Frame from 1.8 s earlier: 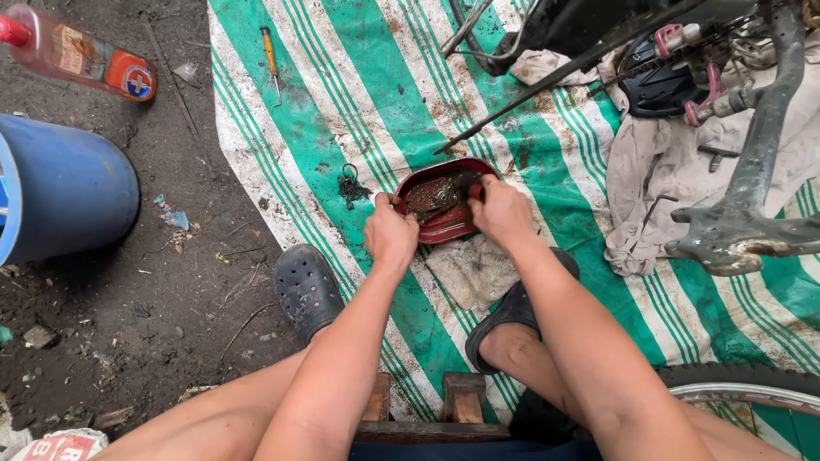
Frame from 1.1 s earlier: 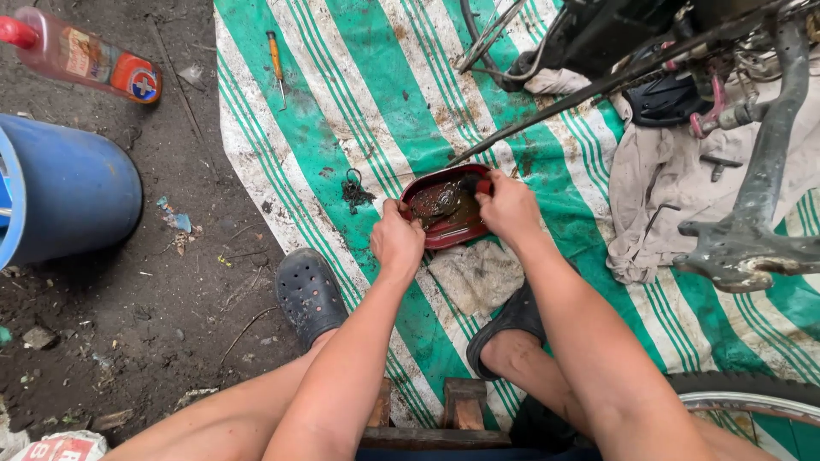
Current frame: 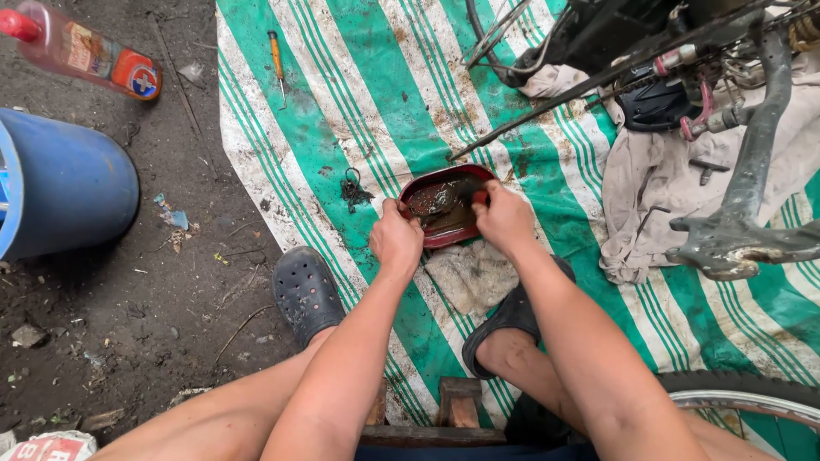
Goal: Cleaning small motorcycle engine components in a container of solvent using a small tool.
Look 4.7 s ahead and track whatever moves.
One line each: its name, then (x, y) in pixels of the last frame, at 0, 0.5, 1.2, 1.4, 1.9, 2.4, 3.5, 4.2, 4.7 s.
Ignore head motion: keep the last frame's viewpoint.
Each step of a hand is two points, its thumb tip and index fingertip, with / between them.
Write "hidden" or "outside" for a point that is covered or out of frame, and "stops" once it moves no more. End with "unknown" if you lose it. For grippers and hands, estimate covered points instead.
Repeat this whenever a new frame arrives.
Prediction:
red-handled black bristle brush: (474, 193) (455, 212) (470, 191) (473, 193) (456, 207) (471, 192) (481, 194) (481, 208) (481, 195)
left hand: (415, 222)/(404, 213) (415, 222)/(405, 213) (415, 221)/(405, 215) (416, 222)/(404, 215) (415, 222)/(405, 214) (415, 221)/(403, 213) (417, 222)/(407, 208) (413, 220)/(423, 215) (413, 221)/(411, 201)
right hand: (474, 208)/(482, 194) (447, 227)/(454, 213) (462, 202)/(479, 201) (469, 197)/(484, 196) (440, 213)/(454, 206) (467, 200)/(476, 188) (477, 200)/(490, 195) (477, 216)/(489, 209) (480, 206)/(493, 199)

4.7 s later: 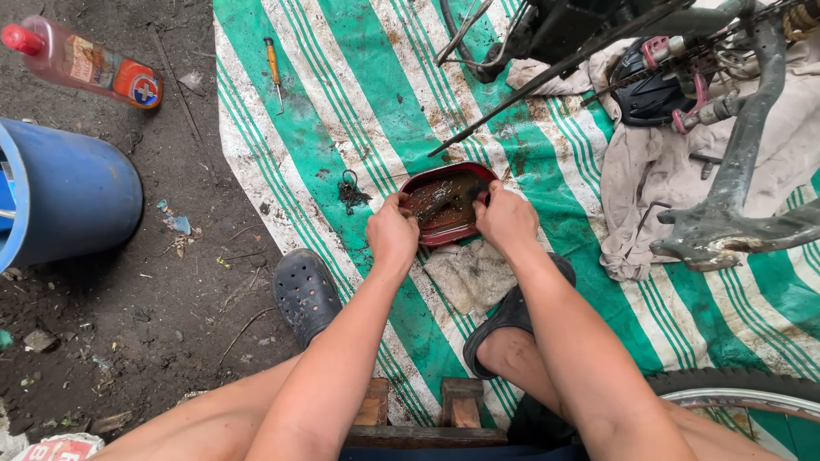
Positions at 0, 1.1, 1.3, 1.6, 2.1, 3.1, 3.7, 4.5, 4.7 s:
red-handled black bristle brush: (479, 195) (450, 201) (460, 196) (438, 212) (468, 191) (464, 199) (480, 193) (449, 193) (433, 214)
dark metal derailleur cage plate: (434, 205) (422, 211) (431, 203) (418, 211) (432, 203) (436, 204) (428, 206) (425, 210) (415, 217)
right hand: (478, 206)/(491, 198) (448, 212)/(456, 198) (450, 208)/(460, 198) (440, 219)/(444, 205) (468, 201)/(477, 190) (464, 213)/(474, 200) (478, 203)/(491, 195) (450, 204)/(458, 192) (434, 226)/(441, 214)

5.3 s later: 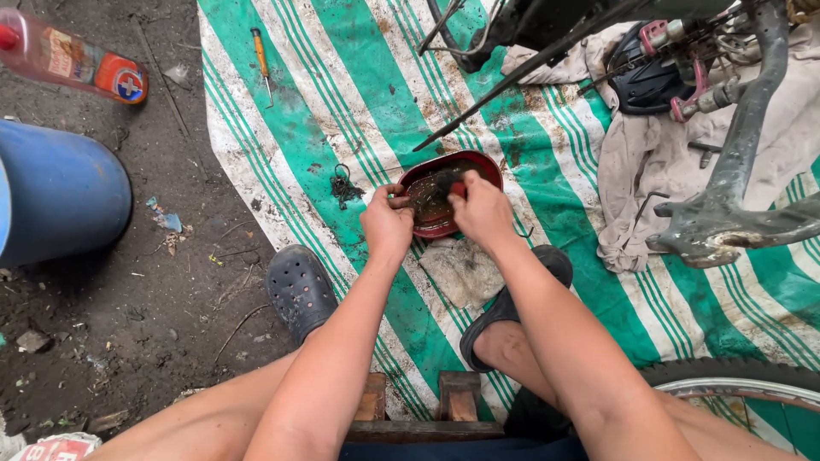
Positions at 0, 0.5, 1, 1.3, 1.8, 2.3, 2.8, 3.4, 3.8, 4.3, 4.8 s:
red-handled black bristle brush: (454, 186) (483, 179) (479, 199) (482, 198) (480, 205) (482, 206) (482, 206) (482, 206) (482, 206) (475, 198) (473, 177)
dark metal derailleur cage plate: (420, 199) (428, 197) (423, 186) (429, 183) (442, 182) (459, 185) (466, 184) (462, 187) (434, 204) stops
left hand: (409, 212)/(403, 192) (401, 209)/(396, 185) (382, 197)/(376, 170) (396, 197)/(384, 171) (410, 194)/(400, 171) (415, 192)/(405, 162) (428, 198)/(422, 171) (414, 198)/(409, 181) (430, 210)/(412, 191) (411, 214)/(399, 194) (407, 214)/(395, 193)
right hand: (452, 198)/(465, 189) (480, 192)/(491, 180) (484, 210)/(481, 194) (486, 210)/(491, 189) (483, 229)/(486, 204) (498, 197)/(499, 196) (502, 192)/(509, 196) (496, 192)/(505, 193) (426, 243)/(431, 231) (475, 209)/(490, 201) (472, 185)/(486, 181)

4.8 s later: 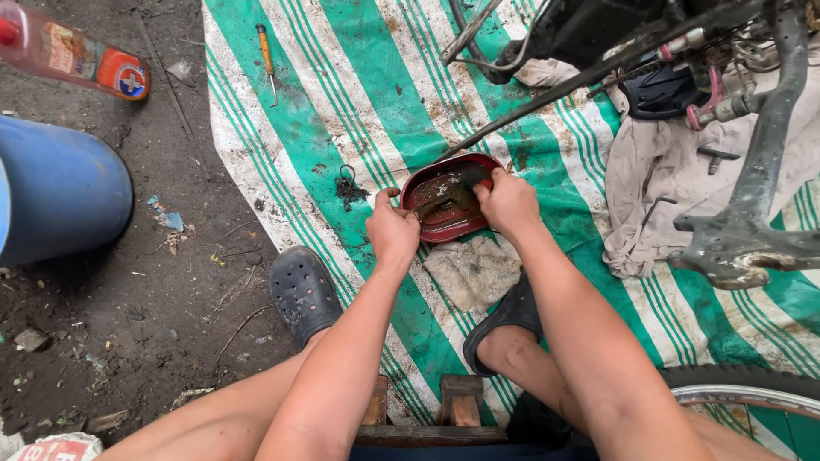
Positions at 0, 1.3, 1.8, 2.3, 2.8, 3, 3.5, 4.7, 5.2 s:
red-handled black bristle brush: (479, 181) (476, 219) (481, 215) (481, 216) (481, 215) (481, 208) hidden (482, 202) (491, 204)
dark metal derailleur cage plate: (439, 201) (420, 191) (429, 195) (417, 195) (423, 201) (431, 184) (602, 184) (661, 162) (661, 162)
left hand: (412, 217)/(400, 195) (403, 200)/(402, 177) (400, 200)/(404, 177) (389, 198)/(386, 175) (402, 207)/(401, 183) (408, 191)/(400, 164) (592, 195)/(577, 170) (438, 212)/(443, 198) (445, 208)/(448, 194)
right hand: (478, 188)/(492, 184) (482, 233)/(480, 215) (485, 220)/(489, 206) (485, 230)/(494, 208) (476, 228)/(491, 209) (477, 230)/(492, 208) (460, 223)/(473, 216) (473, 212)/(488, 190) (487, 218)/(499, 198)

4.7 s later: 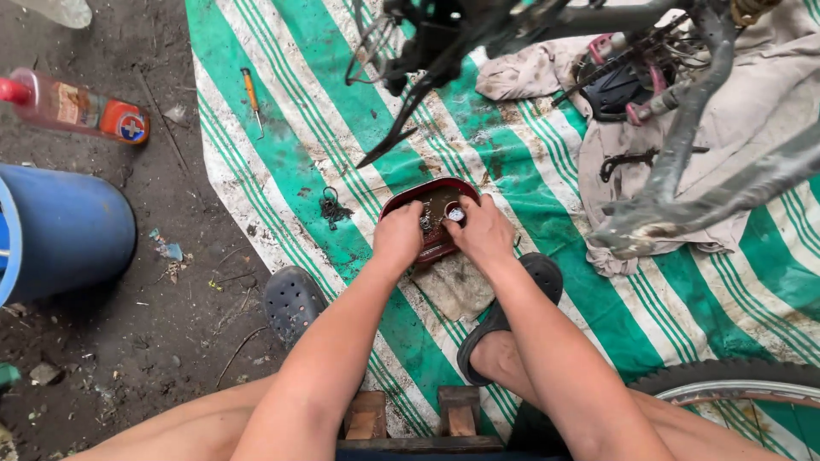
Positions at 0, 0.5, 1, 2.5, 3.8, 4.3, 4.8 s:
yellow-handled hook pick: (252, 99) (252, 99) (252, 99) (252, 99) (252, 91) (269, 163) (439, 267)
left hand: (415, 228)/(419, 214) (423, 224)/(425, 210) (426, 243)/(420, 214) (431, 259)/(421, 239) (260, 222)/(264, 227) (350, 203)/(352, 210) (424, 212)/(419, 216)
right hand: (447, 224)/(460, 202) (462, 230)/(473, 210) (465, 233)/(471, 210) (458, 226)/(474, 204) (255, 113)/(269, 114) (281, 170)/(274, 161) (471, 292)/(461, 285)

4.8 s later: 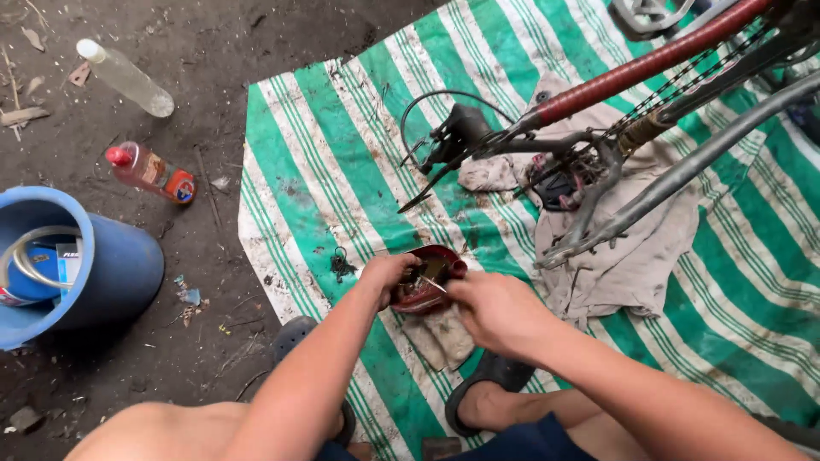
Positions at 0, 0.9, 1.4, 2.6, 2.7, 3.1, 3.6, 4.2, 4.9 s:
yellow-handled hook pick: (439, 288) (522, 296) (473, 284) (442, 279) (439, 278) (452, 280) (443, 310) stops
small greasy toothed pulley wheel: (411, 273) (463, 278) (414, 302) (411, 318) (410, 319) (406, 304) (397, 290) (399, 295) (400, 297)
left hand: (420, 265)/(415, 269) (450, 266)/(453, 277) (395, 297)/(418, 288) (391, 297)/(411, 299) (391, 301)/(415, 303) (388, 302)/(416, 287) (378, 296)/(394, 278) (378, 301)/(398, 289) (379, 305)/(398, 289)
right hand: (462, 306)/(454, 304) (550, 320)/(531, 297) (465, 304)/(456, 299) (433, 304)/(436, 317) (431, 304)/(436, 320) (447, 300)/(440, 283) (468, 326)/(454, 303) stops

